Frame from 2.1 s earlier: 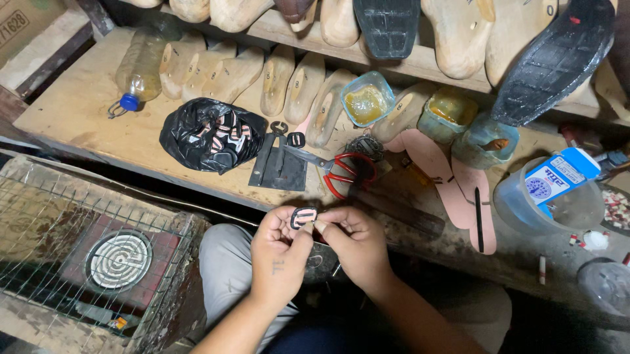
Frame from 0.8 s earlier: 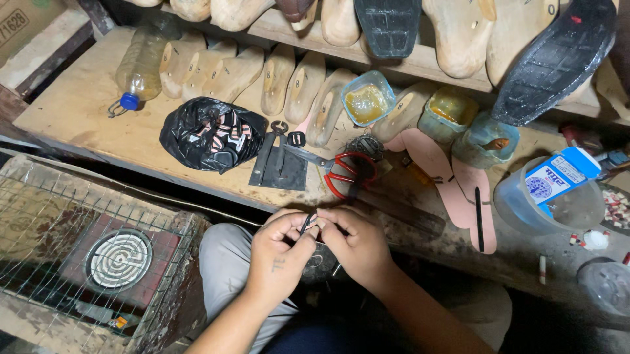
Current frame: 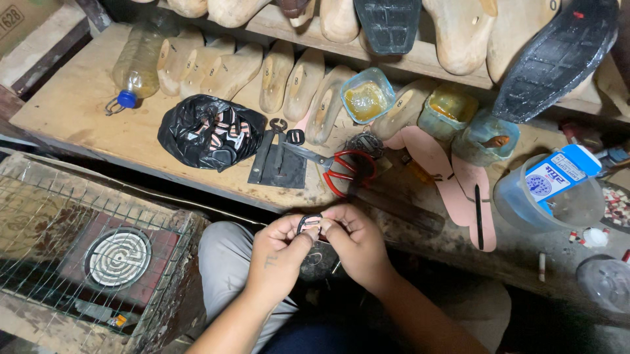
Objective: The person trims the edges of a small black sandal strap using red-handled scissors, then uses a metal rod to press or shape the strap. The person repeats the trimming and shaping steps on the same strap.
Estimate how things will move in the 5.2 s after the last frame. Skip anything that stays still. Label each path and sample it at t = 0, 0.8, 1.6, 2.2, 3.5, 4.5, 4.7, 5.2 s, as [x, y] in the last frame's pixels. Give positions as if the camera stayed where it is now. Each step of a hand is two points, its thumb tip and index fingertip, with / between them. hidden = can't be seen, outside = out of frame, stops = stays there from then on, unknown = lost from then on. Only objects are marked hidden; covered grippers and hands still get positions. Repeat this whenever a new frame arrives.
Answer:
black and pink strap buckle: [309, 224] [312, 227] [314, 231] [298, 208] [300, 201] [300, 200] [299, 200] [295, 193]
wooden-handled hammer: [392, 206] [392, 206] [392, 206] [384, 203] [351, 215] [358, 214] [371, 210] [392, 204]
left hand: [314, 232]/[321, 227] [310, 232]/[317, 227] [313, 235]/[321, 231] [300, 213]/[300, 202] [292, 212]/[295, 193] [292, 212]/[295, 194] [292, 210]/[296, 191] [289, 198]/[293, 192]
right hand: [324, 225]/[321, 221] [328, 226]/[321, 217] [326, 227]/[324, 225] [375, 213]/[381, 189] [331, 221]/[329, 195] [342, 221]/[341, 193] [359, 217]/[365, 189] [378, 219]/[392, 191]

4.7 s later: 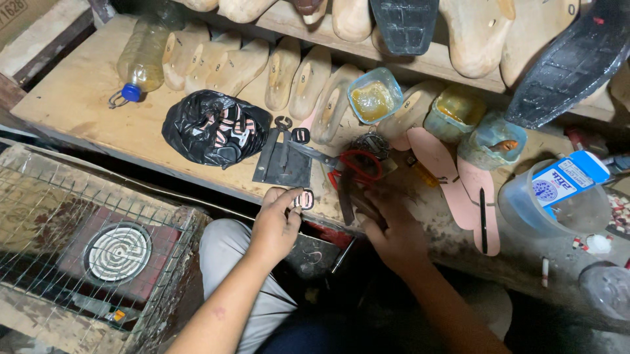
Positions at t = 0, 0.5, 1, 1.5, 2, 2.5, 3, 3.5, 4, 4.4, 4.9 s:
black and pink strap buckle: [303, 200] [299, 192] [314, 209] [331, 236] [298, 227] [273, 235] [272, 253] [269, 246] [257, 234] [262, 237] [242, 236]
wooden-handled hammer: [376, 211] [396, 205] [402, 208] [410, 214] stops
left hand: [296, 209]/[300, 190] [293, 197]/[298, 191] [302, 209]/[307, 196] [322, 229]/[335, 224] [298, 228]/[311, 228] [278, 235]/[283, 231] [280, 252]/[283, 258] [276, 244]/[280, 248] [262, 229]/[268, 233] [267, 238]/[274, 238] [248, 232]/[255, 234]
right hand: [363, 219]/[370, 190] [382, 220]/[397, 193] [390, 217]/[399, 193] [344, 235]/[340, 215] [343, 225]/[345, 210] [387, 216]/[386, 196] [388, 218]/[384, 199] [415, 192]/[417, 189] [433, 198]/[429, 190] [419, 202]/[425, 196] [283, 205]/[271, 190]

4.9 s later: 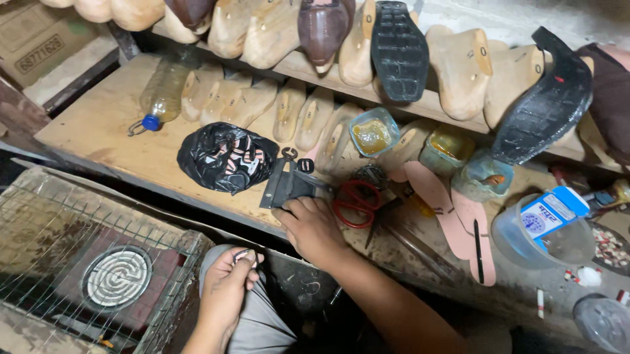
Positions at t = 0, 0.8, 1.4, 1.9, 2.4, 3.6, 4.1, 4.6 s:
black and pink strap buckle: [245, 259] [260, 261] [250, 265] [245, 268] [251, 252] [293, 243] stops
thin metal rod: hidden [339, 214] [399, 127] [384, 139] [399, 155] [386, 251] [378, 251] [378, 254]
left hand: [251, 255]/[258, 257] [265, 258]/[272, 258] [250, 263]/[259, 259] [249, 262]/[257, 258] [243, 248]/[256, 243] [292, 245]/[303, 238] stops
right hand: [287, 229]/[276, 214] [341, 219]/[346, 211] [381, 144]/[390, 133] [373, 142]/[374, 139] [387, 158]/[388, 152] [357, 254]/[349, 239] [354, 255]/[347, 243] [353, 257]/[348, 244]

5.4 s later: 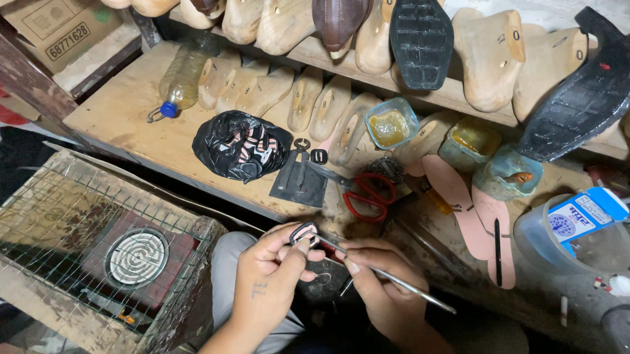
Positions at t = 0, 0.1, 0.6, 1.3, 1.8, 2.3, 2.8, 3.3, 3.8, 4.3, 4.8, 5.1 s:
black and pink strap buckle: [304, 235] [305, 235] [305, 236] [300, 234] [311, 244] [313, 244] [314, 248] [315, 249] [298, 233] [289, 220] [302, 177] [304, 161]
thin metal rod: [386, 274] [389, 272] [386, 270] [400, 257] [393, 264] [399, 264] [396, 267] [395, 274] [414, 235] [444, 198] [444, 209] [444, 209]
left hand: [305, 243]/[312, 227] [305, 243]/[313, 228] [304, 242]/[316, 229] [296, 240]/[299, 216] [301, 249]/[306, 228] [309, 252]/[306, 227] [308, 253]/[305, 227] [309, 253]/[304, 226] [290, 236]/[291, 220] [281, 224]/[279, 218] [295, 181]/[292, 174] [299, 159]/[295, 156]
right hand: [351, 263]/[351, 256] [354, 263]/[354, 254] [354, 263]/[353, 253] [378, 259]/[374, 247] [373, 268]/[371, 259] [371, 264]/[372, 251] [367, 265]/[365, 255] [363, 270]/[363, 261] [404, 236]/[406, 225] [443, 207]/[449, 200] [397, 223]/[401, 214] [382, 220]/[389, 213]

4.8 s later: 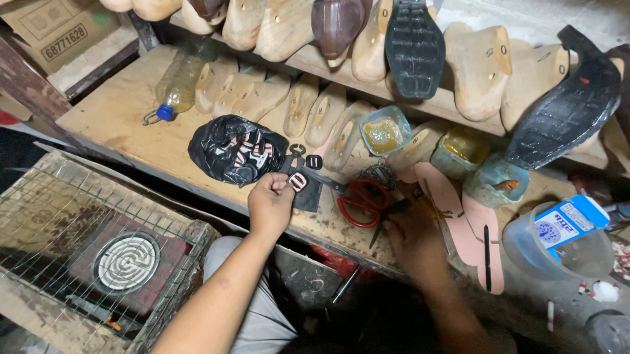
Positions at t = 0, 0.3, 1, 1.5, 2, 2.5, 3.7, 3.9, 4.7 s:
black and pink strap buckle: [297, 181] [300, 165] [296, 171] stops
black and pink strap buckle: hidden hidden hidden [239, 147] [241, 156] [257, 201] [317, 213] [313, 210] [316, 203]
left hand: [290, 186]/[288, 179] [294, 164]/[290, 161] [246, 158]/[228, 149] [238, 146]/[231, 147] [231, 156]/[230, 146] [250, 204]/[253, 195] [315, 220]/[315, 213] [311, 216]/[309, 213] [320, 210]/[320, 206]
right hand: [390, 228]/[394, 219] [375, 224]/[382, 218] [383, 224]/[387, 216] [383, 223]/[387, 215] [383, 222]/[388, 215] [382, 221]/[388, 215] [361, 214]/[368, 213] [361, 211]/[366, 210] [360, 212]/[368, 205]

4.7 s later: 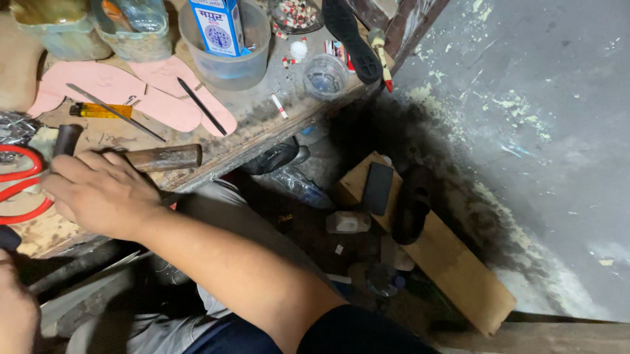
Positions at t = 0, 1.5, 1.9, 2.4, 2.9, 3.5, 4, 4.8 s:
black and pink strap buckle: [8, 238] [36, 246] [43, 240] [43, 240] [52, 240] [23, 305] [16, 295] outside
red-handled scissors: [10, 185] [10, 185] [10, 185] [10, 185] outside [20, 190] [75, 256] [88, 312]
left hand: [27, 237]/[20, 234] [44, 260]/[33, 253] [55, 257]/[42, 248] [57, 256]/[46, 248] [68, 252]/[44, 238] [32, 308]/[31, 299] [9, 293]/outside outside
right hand: [37, 199]/[34, 182] [106, 209]/[74, 193] [119, 200]/[87, 189] [122, 200]/[89, 187] [67, 197]/[41, 184] [75, 193]/[65, 167] [96, 259]/[92, 263] [127, 311]/[119, 313]

